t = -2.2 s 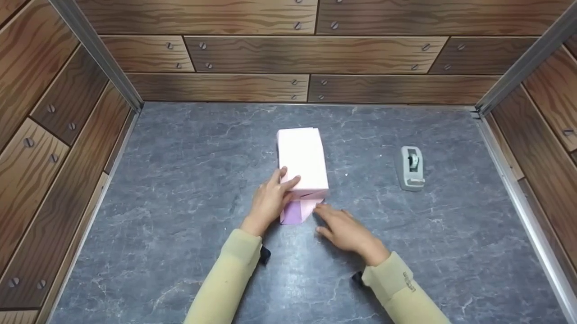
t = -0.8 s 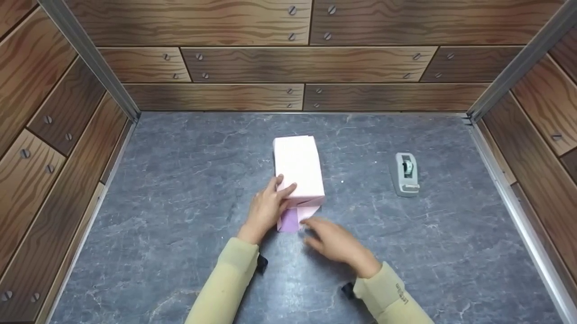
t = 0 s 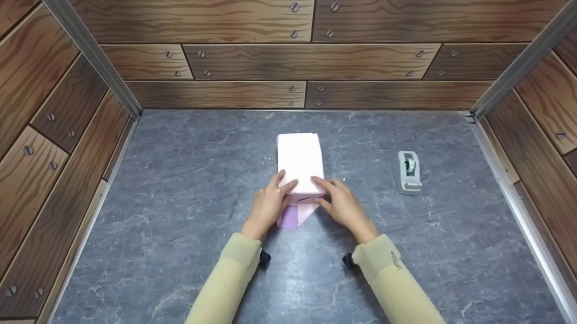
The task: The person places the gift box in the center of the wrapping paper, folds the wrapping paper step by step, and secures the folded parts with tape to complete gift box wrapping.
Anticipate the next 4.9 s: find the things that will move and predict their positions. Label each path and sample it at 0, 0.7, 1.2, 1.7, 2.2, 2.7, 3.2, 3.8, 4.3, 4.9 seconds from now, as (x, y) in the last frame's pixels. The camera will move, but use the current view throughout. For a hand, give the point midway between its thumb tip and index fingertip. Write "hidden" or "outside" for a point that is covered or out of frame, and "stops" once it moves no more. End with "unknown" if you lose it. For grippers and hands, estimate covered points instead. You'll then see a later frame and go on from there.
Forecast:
left hand: (302, 192) (292, 193) (283, 198) (283, 199) (283, 205) (281, 211) (282, 208) (283, 208) (283, 213) (283, 218)

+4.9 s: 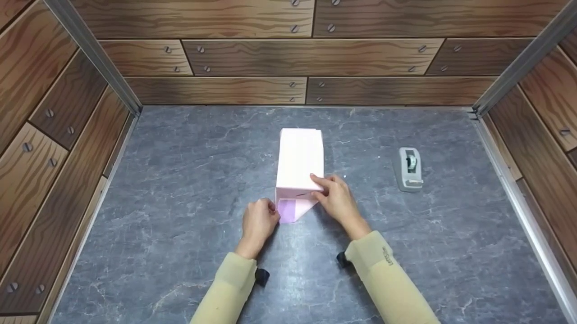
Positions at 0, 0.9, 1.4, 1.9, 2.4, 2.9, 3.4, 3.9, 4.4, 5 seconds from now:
left hand: (283, 215) (282, 206) (285, 203) (285, 203) (286, 205) (292, 204) (298, 211) (300, 217) stops

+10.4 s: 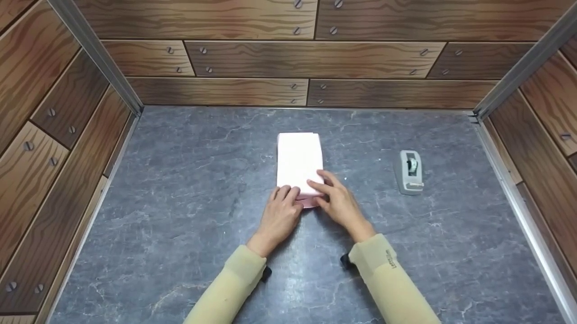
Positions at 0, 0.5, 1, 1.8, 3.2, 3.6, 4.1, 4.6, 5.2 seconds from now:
left hand: (306, 207) (307, 203) (307, 198) (309, 197) (300, 194) stops

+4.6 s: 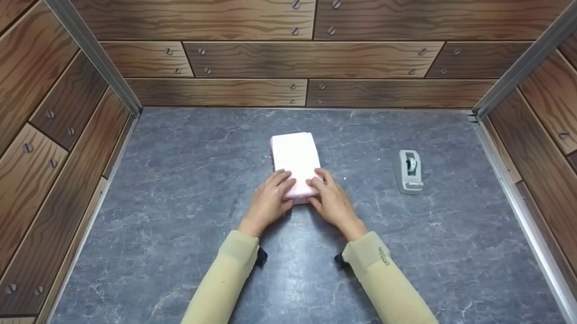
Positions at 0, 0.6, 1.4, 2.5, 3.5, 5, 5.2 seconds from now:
right hand: (316, 194) (316, 194) (317, 191) (426, 179) (421, 184) stops

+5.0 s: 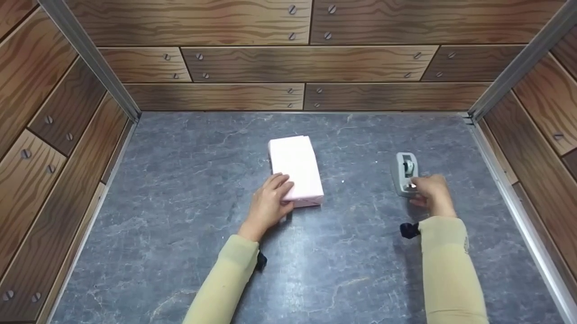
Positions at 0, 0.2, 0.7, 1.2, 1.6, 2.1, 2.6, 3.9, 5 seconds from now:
gray tape dispenser: (407, 175) (407, 175) (398, 177) (397, 177) (397, 174) stops
right hand: (419, 186) (420, 186) (417, 188) (418, 188) (413, 186) (411, 189) (410, 195) (410, 196) (345, 209)

